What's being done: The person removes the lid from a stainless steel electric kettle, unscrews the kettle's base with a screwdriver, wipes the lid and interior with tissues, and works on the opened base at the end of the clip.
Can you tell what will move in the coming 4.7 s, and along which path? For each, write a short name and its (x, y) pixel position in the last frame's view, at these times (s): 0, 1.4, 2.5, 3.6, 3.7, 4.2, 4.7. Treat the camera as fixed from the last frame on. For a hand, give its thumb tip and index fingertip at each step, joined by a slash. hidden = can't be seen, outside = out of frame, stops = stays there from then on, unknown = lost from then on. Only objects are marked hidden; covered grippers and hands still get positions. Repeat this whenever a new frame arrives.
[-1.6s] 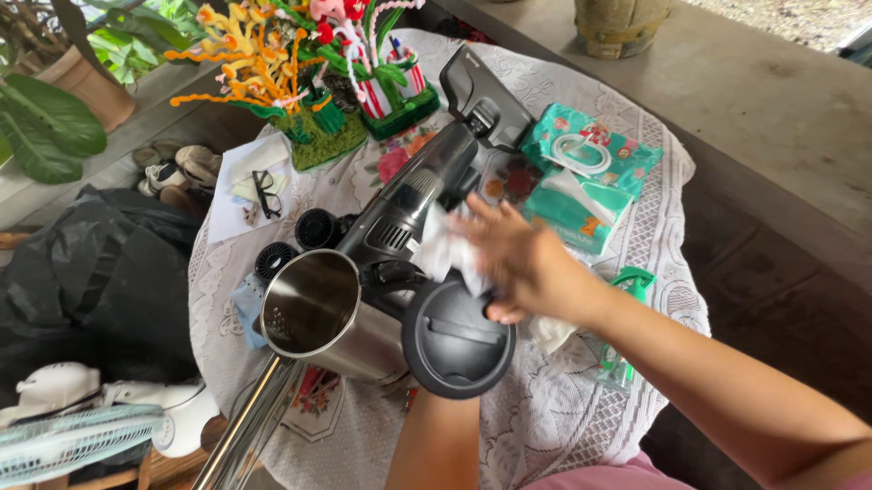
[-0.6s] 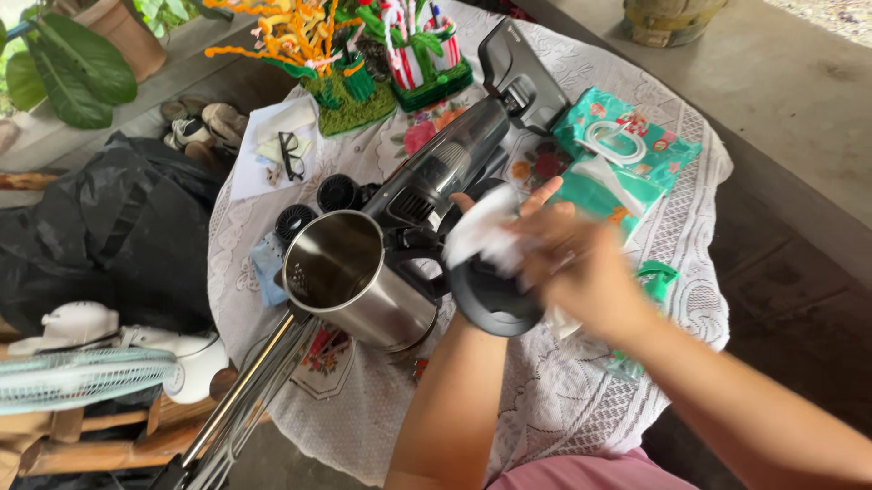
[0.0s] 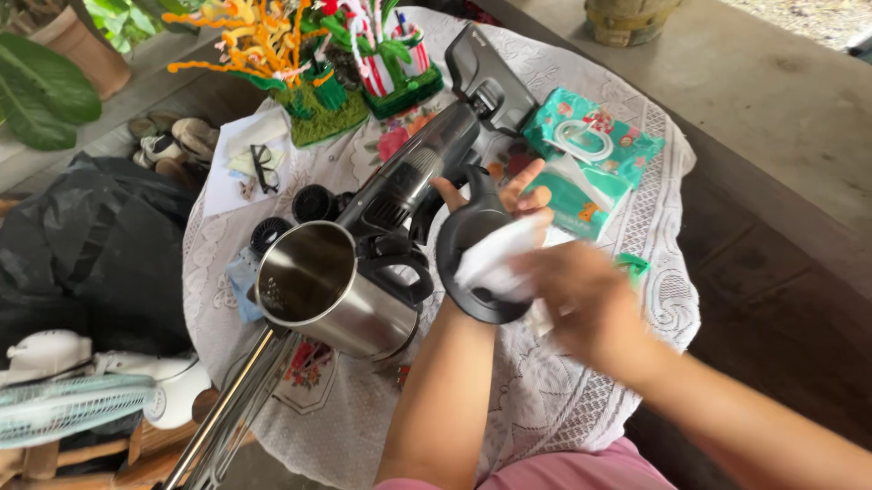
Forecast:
stainless steel kettle body: (337, 293) (337, 293) (337, 293) (340, 301) (343, 306) (350, 316) (332, 316)
black and steel kettle lid: (488, 263) (516, 172) (478, 198) stops
white wiping tissue: (499, 255) (549, 142) (409, 234) (412, 309) stops
small black kettle switch cap: hidden hidden hidden (352, 265) (339, 275) (314, 299) (312, 308)
left hand: (430, 184)/(543, 169) (460, 163)/(490, 183) (310, 269)/(232, 262) (302, 322)/(291, 225) (303, 324)/(289, 228) (338, 309)/(325, 279) (352, 310)/(332, 287)
right hand: (548, 289)/(532, 269) (524, 173)/(535, 174) (447, 235)/(425, 212) (415, 324)/(413, 277) (414, 326)/(413, 282) (410, 315)/(398, 273) (354, 325)/(349, 288)

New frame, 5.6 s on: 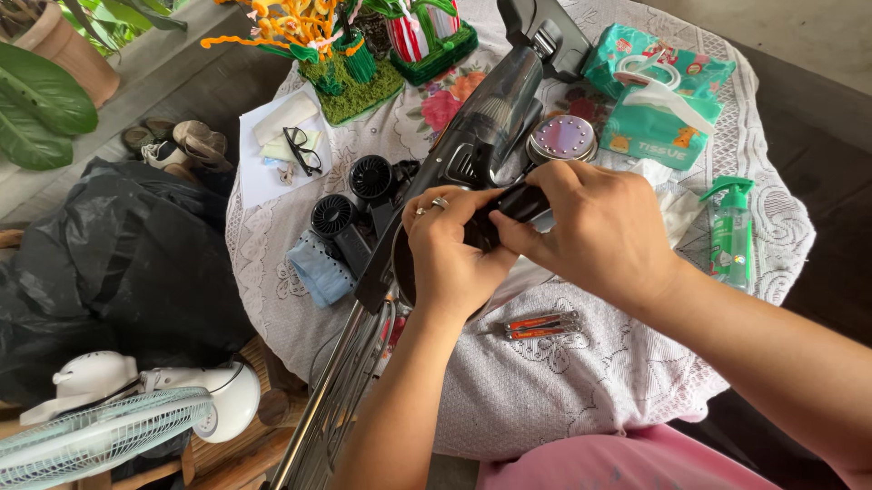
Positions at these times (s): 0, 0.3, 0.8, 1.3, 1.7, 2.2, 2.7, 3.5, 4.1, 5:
stainless steel kettle body: (477, 259) (487, 248) (488, 243) (507, 247) (512, 251) (507, 251) (508, 250) (492, 264) stops
orange and silver multi-tool screwdriver: (541, 325) (541, 325) (541, 325) (541, 325) (541, 325) (537, 332) (672, 271) (653, 273) (628, 260) (621, 261)
small black kettle switch cap: (511, 207) (520, 200) (525, 201) (620, 183) (607, 300) (613, 309) (620, 320) stops
left hand: (513, 228)/(502, 199) (521, 227)/(508, 193) (521, 226)/(510, 196) (527, 226)/(500, 195) (491, 252)/(478, 205) (506, 243)/(480, 206) (520, 255)/(476, 219) (461, 313)/(422, 279) (470, 304)/(434, 267) (467, 301)/(431, 264)
right hand: (500, 224)/(543, 186) (505, 221)/(542, 182) (513, 228)/(558, 197) (607, 202)/(613, 213) (595, 310)/(609, 285) (536, 341)/(546, 313) (693, 254)/(682, 273) (666, 282)/(648, 286) (630, 268)/(618, 263) (628, 268)/(620, 265)

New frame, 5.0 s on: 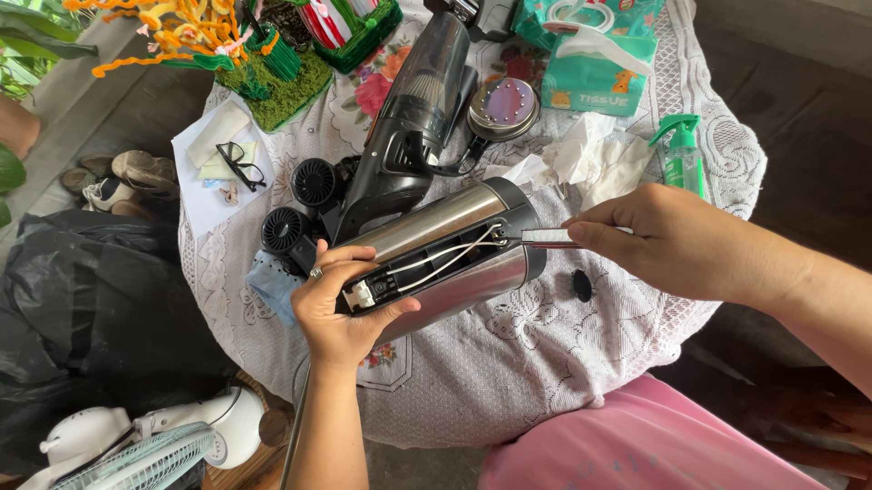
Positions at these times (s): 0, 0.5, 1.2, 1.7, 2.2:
orange and silver multi-tool screwdriver: (556, 238) (551, 239) (533, 266) (546, 247) hidden
left hand: (419, 301)/(378, 269) (422, 302)/(380, 268) (426, 294)/(387, 264) (417, 280)/(386, 248) (462, 257)/(419, 223)
right hand: (574, 237)/(569, 233) (568, 237)/(565, 228) (567, 237)/(539, 222) (569, 225)/(561, 199) (514, 209)/(542, 203)

